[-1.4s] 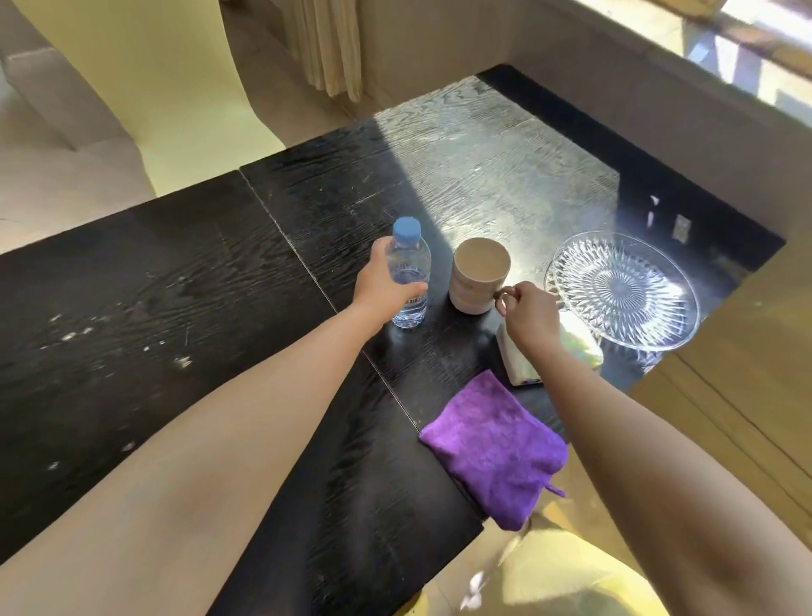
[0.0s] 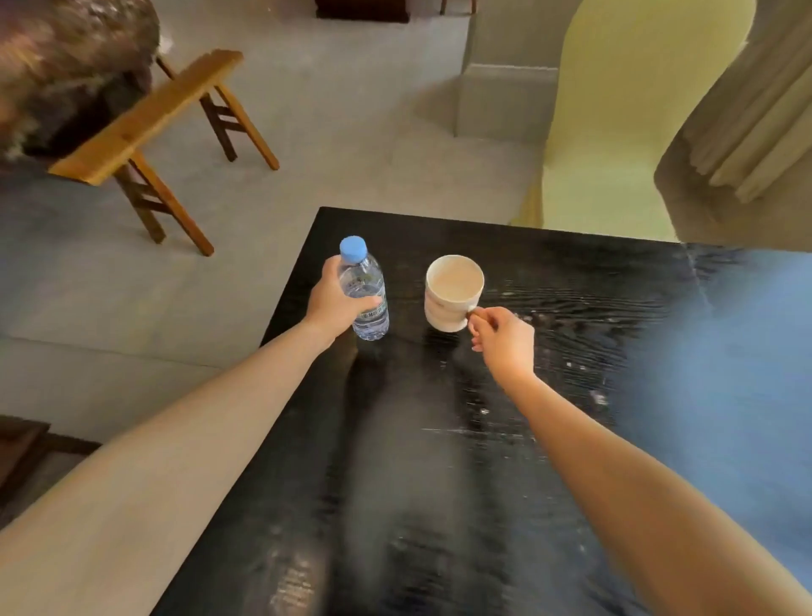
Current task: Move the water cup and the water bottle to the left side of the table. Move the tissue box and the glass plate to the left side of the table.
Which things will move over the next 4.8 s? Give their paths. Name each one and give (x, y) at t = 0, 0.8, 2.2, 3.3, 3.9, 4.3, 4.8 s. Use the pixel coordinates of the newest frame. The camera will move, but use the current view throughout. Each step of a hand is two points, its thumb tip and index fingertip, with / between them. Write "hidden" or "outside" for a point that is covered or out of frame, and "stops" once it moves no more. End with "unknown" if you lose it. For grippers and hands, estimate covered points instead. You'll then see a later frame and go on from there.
clear water bottle with blue cap: (364, 290) (345, 286) hidden hidden (323, 288) stops
white mug with orange handle: (452, 293) (396, 296) hidden hidden (396, 295) stops
pale green tissue pack: outside outside outside outside (770, 445) (584, 383) (507, 333)
round patterned glass plate: outside outside outside outside outside (709, 370) (637, 353)
left hand: (381, 299)/(354, 263) (357, 291)/(326, 255) outside outside (721, 416)/(694, 405) (562, 361)/(532, 358) (490, 331)/(462, 312)
right hand: (481, 316)/(473, 320) (398, 319)/(401, 323) outside outside outside (744, 438)/(753, 439) (660, 413)/(657, 411)

